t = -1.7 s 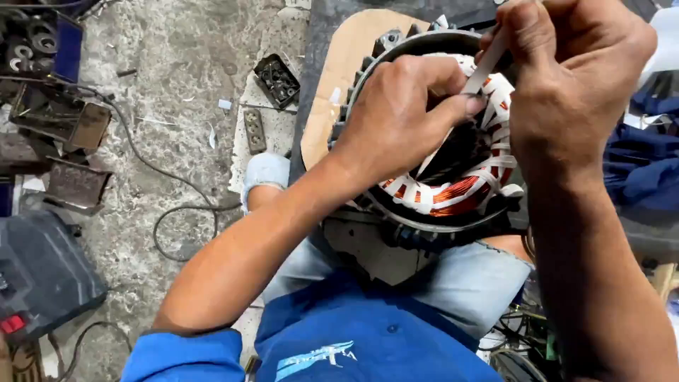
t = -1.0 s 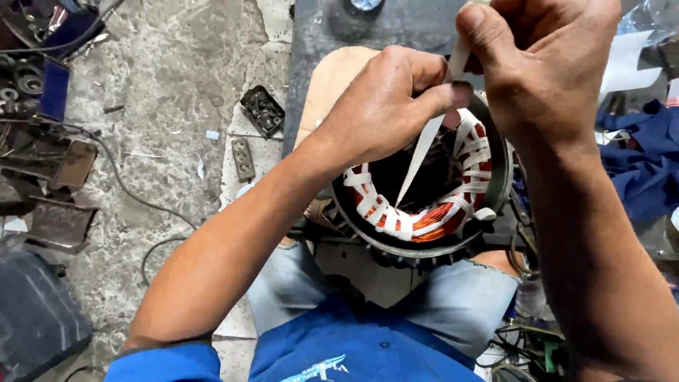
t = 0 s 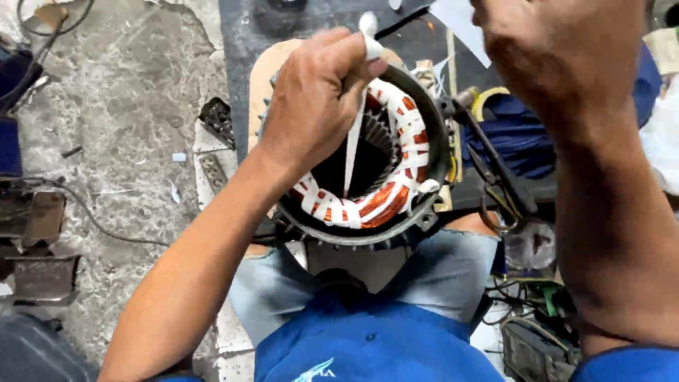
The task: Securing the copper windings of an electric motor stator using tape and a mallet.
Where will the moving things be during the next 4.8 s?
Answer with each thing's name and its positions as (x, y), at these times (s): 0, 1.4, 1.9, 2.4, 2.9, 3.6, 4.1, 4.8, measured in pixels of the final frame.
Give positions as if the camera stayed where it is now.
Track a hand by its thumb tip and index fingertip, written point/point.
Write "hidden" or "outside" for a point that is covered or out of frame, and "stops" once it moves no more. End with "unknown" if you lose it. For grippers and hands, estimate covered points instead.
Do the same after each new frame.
white cotton binding tape: (356, 122) (356, 144) (354, 146) (351, 146) (355, 146) (353, 135) (357, 111) (369, 68)
yellow-faced mallet: (483, 143) (411, 248) (368, 211) (343, 191) (355, 244) (493, 117) (466, 141) (466, 141)
left hand: (384, 58)/(339, 83) (386, 50)/(348, 69) (388, 45)/(349, 72) (383, 42)/(346, 68) (385, 41)/(343, 68) (381, 41)/(346, 71) (381, 42)/(341, 68) (381, 47)/(354, 77)

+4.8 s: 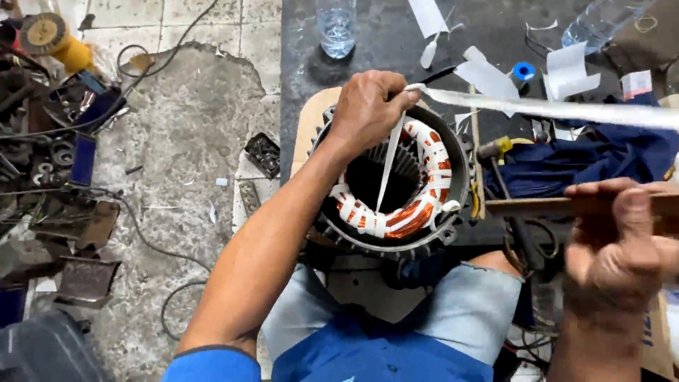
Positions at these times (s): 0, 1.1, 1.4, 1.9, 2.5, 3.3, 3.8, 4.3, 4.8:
white cotton binding tape: (408, 106) (398, 157) (396, 162) (395, 164) (402, 153) (430, 95) (407, 137) (406, 138) (404, 144)
flat wooden stick: (605, 205) (522, 234) (486, 247) (485, 323) (463, 229) (401, 190) (432, 261) (480, 327) (481, 313)
left hand: (419, 91)/(396, 112) (420, 90)/(410, 102) (411, 89)/(413, 96) (417, 90)/(400, 102) (425, 86)/(407, 96) (414, 89)/(396, 94) (417, 85)/(397, 100) (417, 86)/(394, 96) (415, 86)/(392, 94)

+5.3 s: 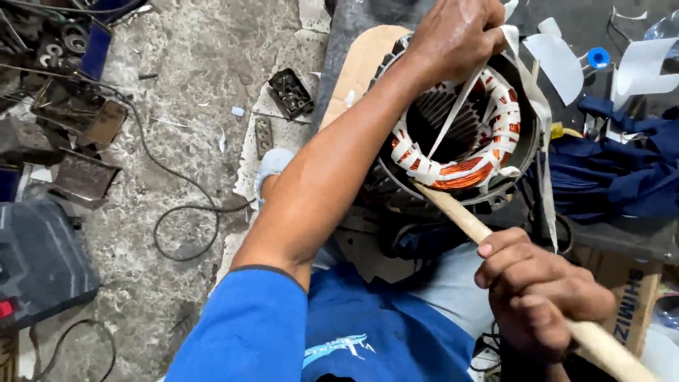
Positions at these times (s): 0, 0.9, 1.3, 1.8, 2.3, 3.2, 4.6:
yellow-faced mallet: (556, 134) (556, 134) (556, 134) (556, 134) (556, 134) (556, 134) (543, 205)
flat wooden stick: (541, 292) (574, 100) (535, 53) (594, 120) (651, 158) (623, 113) (568, 103)
left hand: (503, 36)/(476, 43) (489, 38)/(473, 44) (517, 39)/(485, 49) (497, 37)/(475, 45) (494, 41)/(469, 49) (499, 34)/(482, 52) (488, 42)/(463, 40)
right hand: (535, 299)/(522, 310) (535, 88)/(507, 118) (513, 31)/(484, 88) (582, 103)/(560, 148) (668, 113)/(655, 120) (592, 126)/(627, 92) (572, 237)/(587, 221)

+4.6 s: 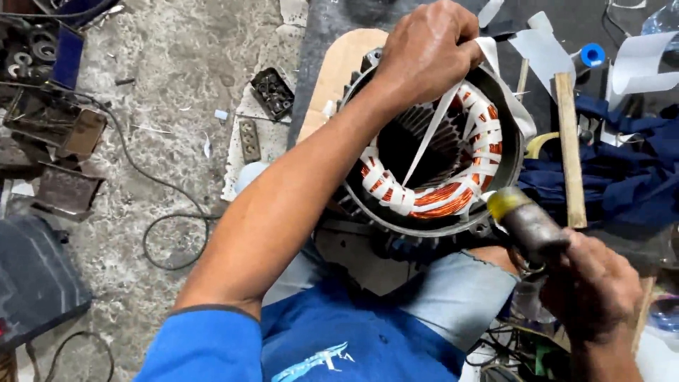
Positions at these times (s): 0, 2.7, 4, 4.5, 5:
white cotton binding tape: (441, 111) (437, 122) (447, 133) (460, 150) (467, 159)
yellow-faced mallet: (536, 233) (561, 193) stops
left hand: (473, 53)/(445, 55) (472, 42)/(459, 55) (449, 153)/(420, 153) (429, 181)/(401, 191) (439, 233)/(412, 187)

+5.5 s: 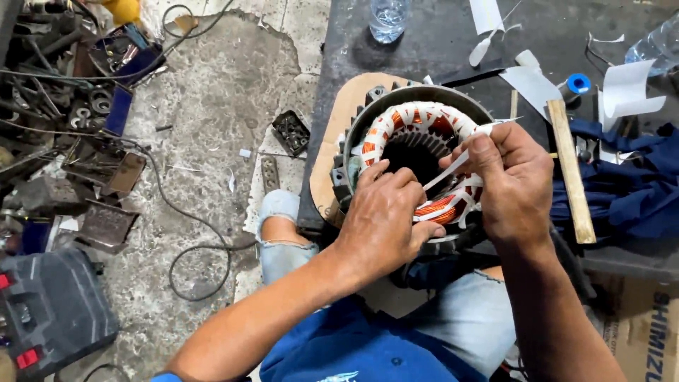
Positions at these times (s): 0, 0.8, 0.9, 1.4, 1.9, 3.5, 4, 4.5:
white cotton binding tape: (454, 166) (482, 173) (490, 184) (483, 220) (483, 228) hidden hidden (539, 273)
left hand: (444, 233)/(418, 209) (437, 230)/(435, 208) (433, 231)/(433, 208) (441, 271)/(428, 207) (433, 260)/(434, 207) (436, 254)/(431, 219) (437, 251)/(431, 214) (445, 263)/(432, 217)
right hand: (475, 134)/(469, 152) (483, 170)/(475, 180) (481, 189)/(473, 199) (463, 255)/(454, 253) (449, 266)/(449, 266) unknown

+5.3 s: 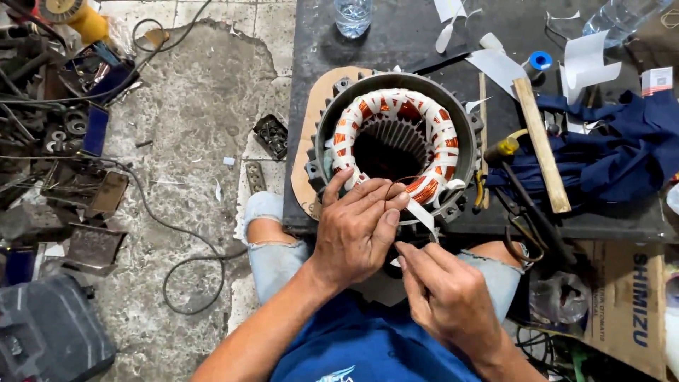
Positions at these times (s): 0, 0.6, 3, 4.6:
white cotton binding tape: (422, 216) (470, 285) (467, 238) hidden
copper wire lacing needle: (589, 302) (544, 326) (523, 229) hidden
left hand: (393, 211)/(408, 199) (409, 232)/(405, 200) (382, 237)/(396, 198) unknown
right hand: (401, 260)/(395, 244) (584, 357)/(592, 334) (565, 197)/(563, 206) unknown

